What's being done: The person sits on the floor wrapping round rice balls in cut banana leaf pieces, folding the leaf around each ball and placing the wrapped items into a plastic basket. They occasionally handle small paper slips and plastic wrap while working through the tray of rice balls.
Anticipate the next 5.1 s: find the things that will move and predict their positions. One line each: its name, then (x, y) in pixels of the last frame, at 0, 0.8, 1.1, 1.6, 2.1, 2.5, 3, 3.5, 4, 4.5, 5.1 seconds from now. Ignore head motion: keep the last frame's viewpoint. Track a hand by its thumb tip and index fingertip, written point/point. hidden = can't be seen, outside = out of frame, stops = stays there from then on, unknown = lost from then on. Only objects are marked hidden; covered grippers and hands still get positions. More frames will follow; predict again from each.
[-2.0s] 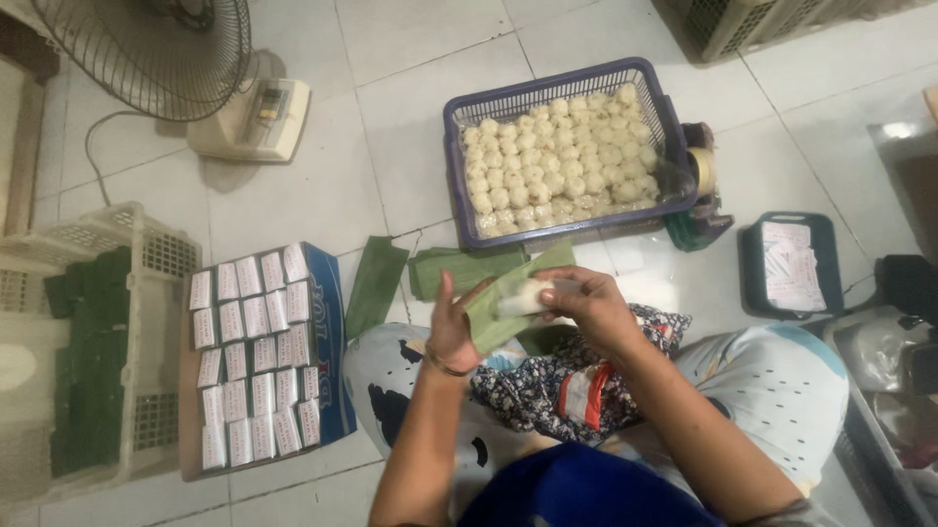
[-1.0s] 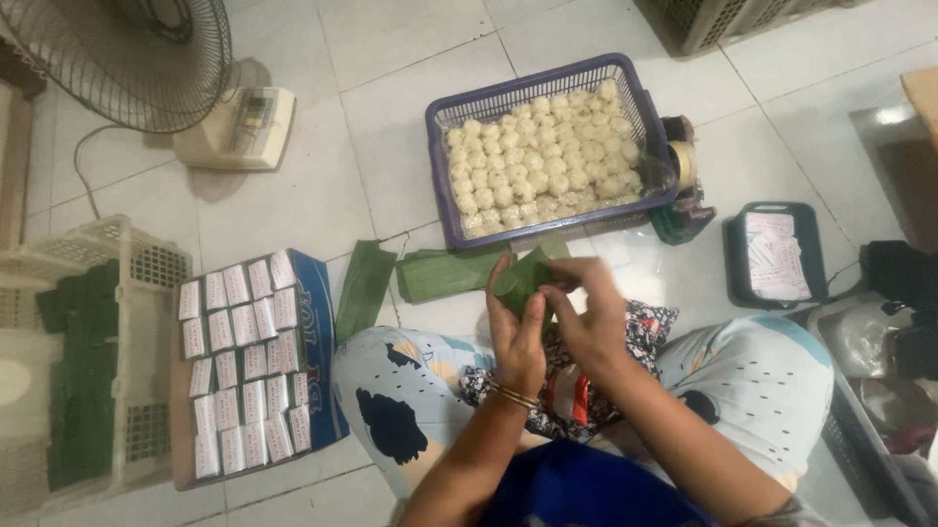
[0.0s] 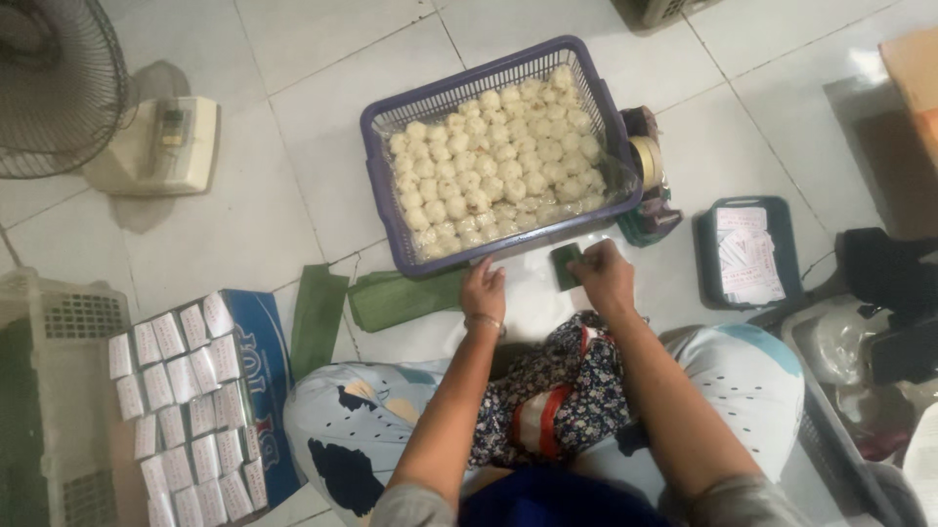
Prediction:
banana leaf wrapper: (566, 266) (573, 269) (604, 258) (584, 263) (588, 262) (563, 257) (491, 297) (497, 295) (485, 295) (478, 338) (487, 335)
clear plastic film: hidden hidden hidden hidden (546, 260) (463, 295) (471, 295) (491, 295) (485, 295) (478, 335) hidden
left hand: (508, 263)/(492, 248) (518, 282)/(505, 274) (509, 340)/(481, 305) (540, 257)/(525, 242) (525, 255)/(525, 249) (449, 284)/(449, 292) (458, 298)/(466, 282) (456, 301)/(470, 257) (501, 299)/(487, 276) (491, 330)/(479, 306) (499, 327)/(486, 298)
right hand: (567, 265)/(583, 257) (576, 267)/(590, 246) (606, 252)/(622, 241) (585, 260)/(599, 243) (584, 257)/(598, 243) (570, 258)/(578, 251) (518, 298)/(518, 280) (521, 296)/(522, 277) (512, 294)/(510, 285) (740, 254)/(730, 251) (745, 248)/(741, 242)

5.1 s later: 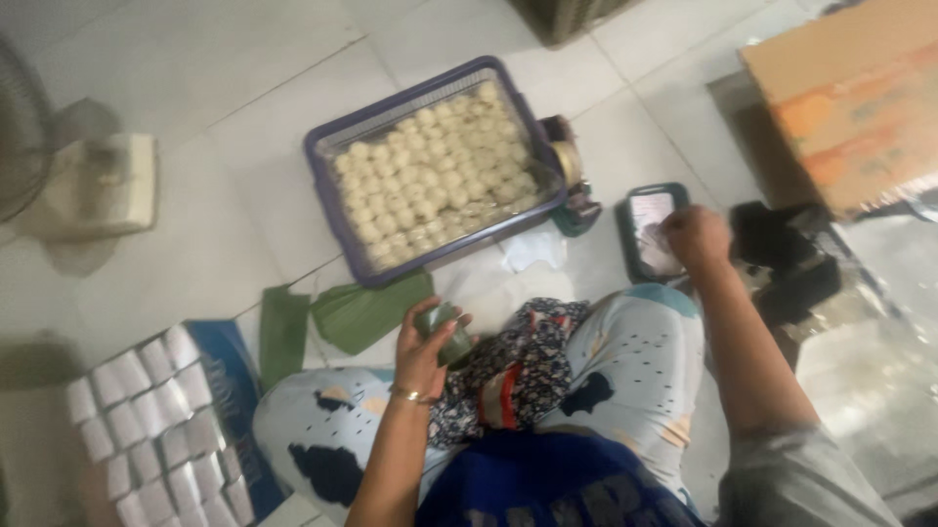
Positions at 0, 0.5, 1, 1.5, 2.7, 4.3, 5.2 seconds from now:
banana leaf wrapper: (444, 332) (432, 332) (412, 335) (452, 322) (467, 302) (250, 381) hidden
printed paper slip: (657, 242) (470, 302) (415, 334) (446, 298) hidden (251, 379) hidden
left hand: (454, 323)/(440, 299) (441, 324)/(419, 293) (421, 315)/(395, 298) (436, 313)/(438, 303) (466, 317)/(460, 309) (274, 388)/(245, 395) (387, 307)/(386, 306)
right hand: (657, 230)/(654, 226) (473, 299)/(468, 285) (431, 334)/(424, 304) (479, 309)/(467, 277) (593, 208)/(597, 206) (393, 336)/(385, 275) (540, 263)/(546, 256)

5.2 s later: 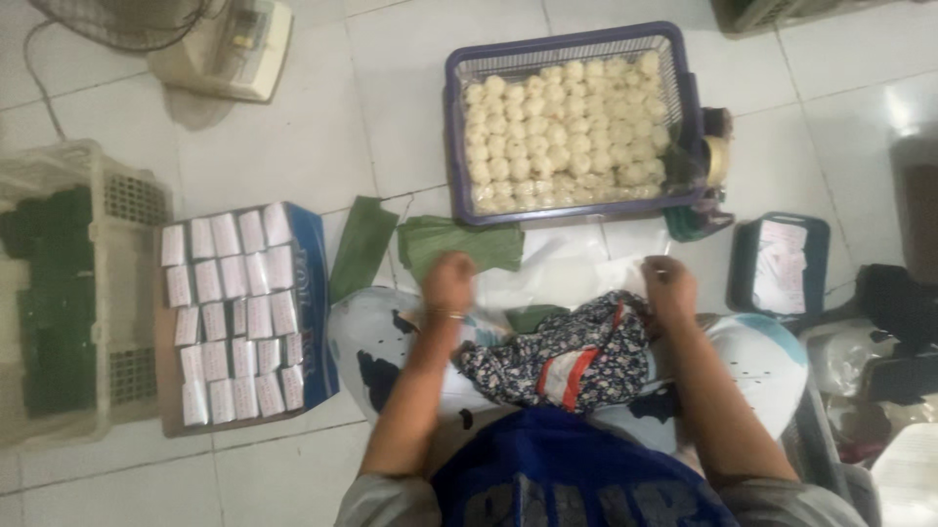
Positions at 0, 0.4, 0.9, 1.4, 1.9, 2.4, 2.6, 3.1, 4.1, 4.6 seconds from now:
translucent plastic sheet: (569, 268) (561, 273) (541, 290) (545, 249) (640, 157) (636, 185) (618, 184) (570, 208) (545, 245) (540, 259)
white rice ball: hidden hidden hidden hidden hidden (629, 177) (615, 183) (581, 215) (523, 253) (521, 272)
left hand: (472, 253)/(469, 252) (517, 288)/(511, 283) (542, 308)/(541, 284) (496, 234)/(506, 232) (631, 174)/(644, 161) (628, 184)/(628, 185) (607, 199)/(612, 195) (582, 212)/(578, 193) (544, 262)/(497, 220) (541, 274)/(520, 244)
right hand: (639, 258)/(645, 253) (607, 267)/(608, 258) (553, 284)/(545, 275) (620, 247)/(605, 238) (599, 270)/(601, 256) (591, 270)/(591, 258) (597, 269)/(596, 258) (592, 251)/(621, 207) (545, 261)/(540, 246) (577, 231)/(576, 221)

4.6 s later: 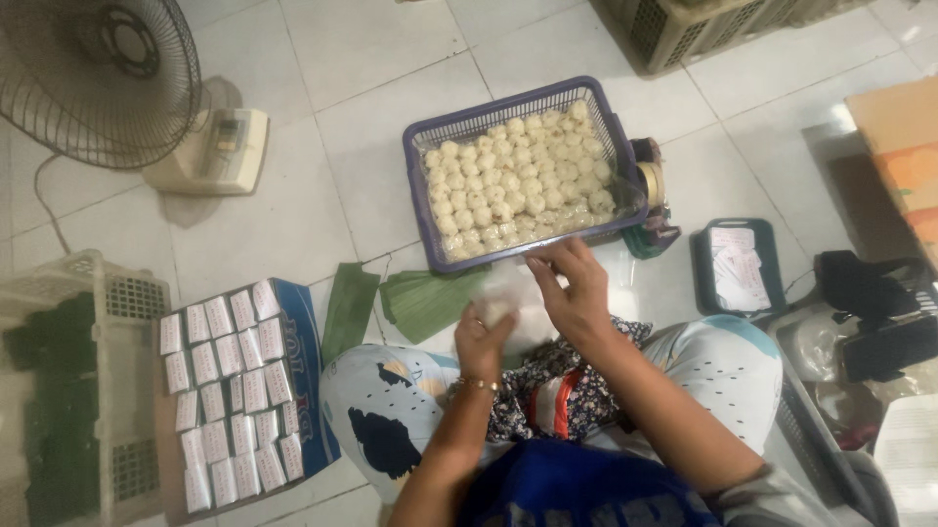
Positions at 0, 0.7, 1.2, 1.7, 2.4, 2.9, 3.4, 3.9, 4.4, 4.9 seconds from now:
translucent plastic sheet: (509, 297) (522, 295) (537, 310) (556, 306) (491, 317) hidden hidden hidden hidden hidden
white rice ball: (495, 312) (518, 305) (547, 313) (569, 306) (492, 313) hidden hidden hidden hidden hidden
banana leaf wrapper: hidden (436, 297) (440, 301) (424, 300) (487, 322) (505, 298) (501, 332) (557, 310) (595, 291) (592, 280)
clear plastic film: hidden hidden hidden hidden hidden hidden hidden hidden (569, 275) (469, 309)
left hand: (513, 311)/(491, 286) (522, 306)/(510, 284) (467, 330)/(442, 315) (414, 306)/(399, 300) (455, 301)/(498, 289) (501, 305)/(487, 275) (487, 325)/(470, 298) (514, 299)/(515, 296) (568, 268)/(553, 269) (469, 301)/(471, 303)
right hand: (532, 266)/(530, 257) (526, 321)/(540, 277) (558, 304)/(543, 299) (567, 307)/(566, 292) (500, 323)/(504, 302) (514, 313)/(519, 280) (506, 329)/(507, 312) (562, 313)/(570, 295) (595, 286)/(602, 276) (595, 277)/(598, 267)

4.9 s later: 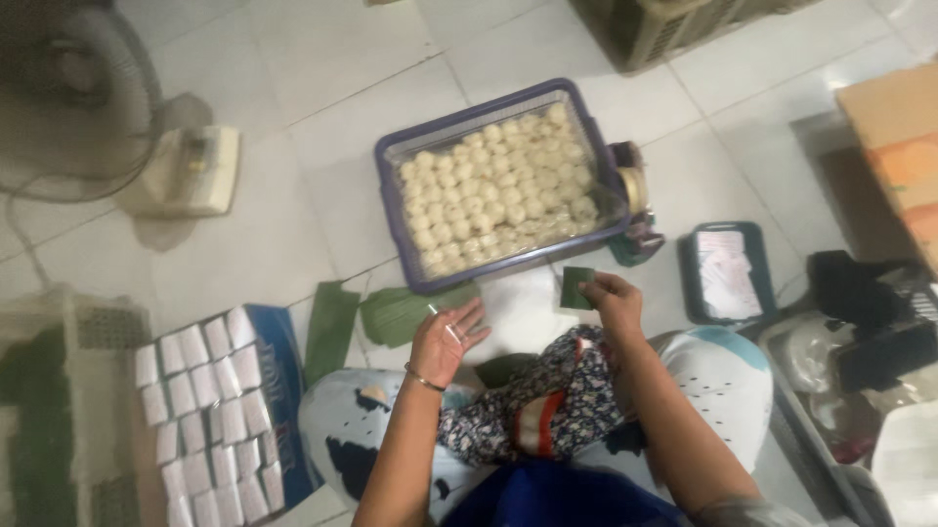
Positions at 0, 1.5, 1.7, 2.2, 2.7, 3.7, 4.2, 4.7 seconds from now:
banana leaf wrapper: (577, 288) (464, 358) (474, 357) (470, 350) (470, 350) (510, 348) (521, 347) (525, 330)
clear plastic film: (451, 324) (467, 359) (475, 359) hidden hidden hidden hidden hidden
printed paper slip: hidden (724, 276) (724, 280) (696, 268) (500, 326) (495, 325) hidden hidden
left hand: (451, 315)/(453, 317) (474, 345)/(463, 323) (483, 347)/(474, 325) (480, 339)/(468, 319) (473, 345)/(461, 317) (498, 335)/(496, 321) (498, 334)/(497, 331) (507, 330)/(503, 324)
right hand: (581, 284)/(583, 274) (716, 297)/(721, 290) (715, 291)/(721, 290) (692, 261)/(703, 254) (500, 317)/(500, 304) (534, 348)/(515, 320) (646, 230)/(643, 234) (656, 243)/(660, 242)

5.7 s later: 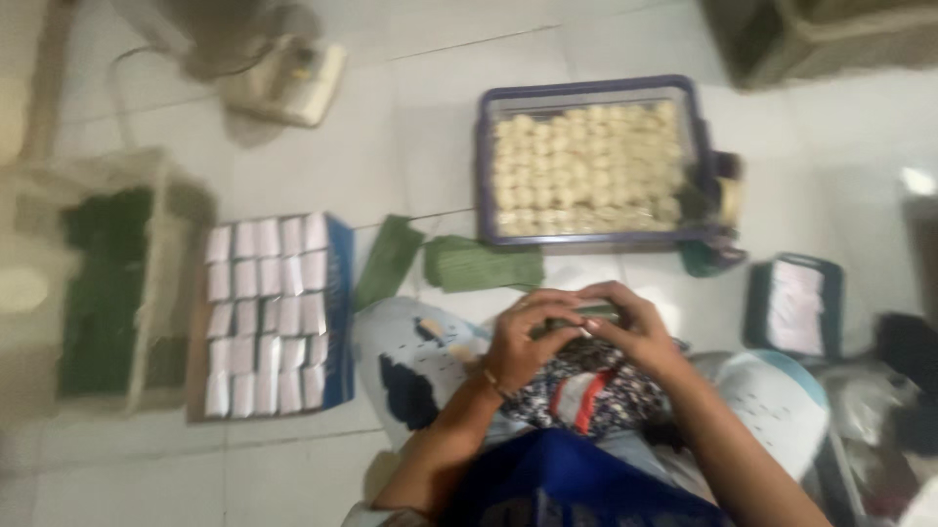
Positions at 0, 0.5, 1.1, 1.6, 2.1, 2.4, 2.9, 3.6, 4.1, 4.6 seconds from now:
banana leaf wrapper: (575, 315) (376, 301) (266, 318) hidden hidden hidden hidden hidden hidden hidden
translucent plastic sheet: hidden hidden (585, 303) (613, 309) (609, 305) (596, 302) (572, 308) (650, 198) (660, 218) (612, 226)
white rice ball: hidden hidden hidden hidden hidden hidden hidden hidden (647, 223) (601, 234)
left hand: (579, 329)/(575, 313) (392, 306)/(365, 301) (306, 303)/(279, 306) (602, 333)/(591, 320) (583, 316)/(579, 310) (585, 326)/(564, 329) (545, 316)/(546, 313) (661, 211)/(671, 206) (641, 232)/(649, 228) (606, 255)/(591, 216)
right hand: (588, 324)/(582, 297) (513, 305)/(517, 245) (522, 343)/(525, 323) (648, 301)/(650, 303) (621, 307)/(619, 304) (610, 318)/(607, 309) (600, 312)/(602, 288) (589, 317)/(598, 287) (583, 318)/(589, 288) (636, 272)/(641, 263)

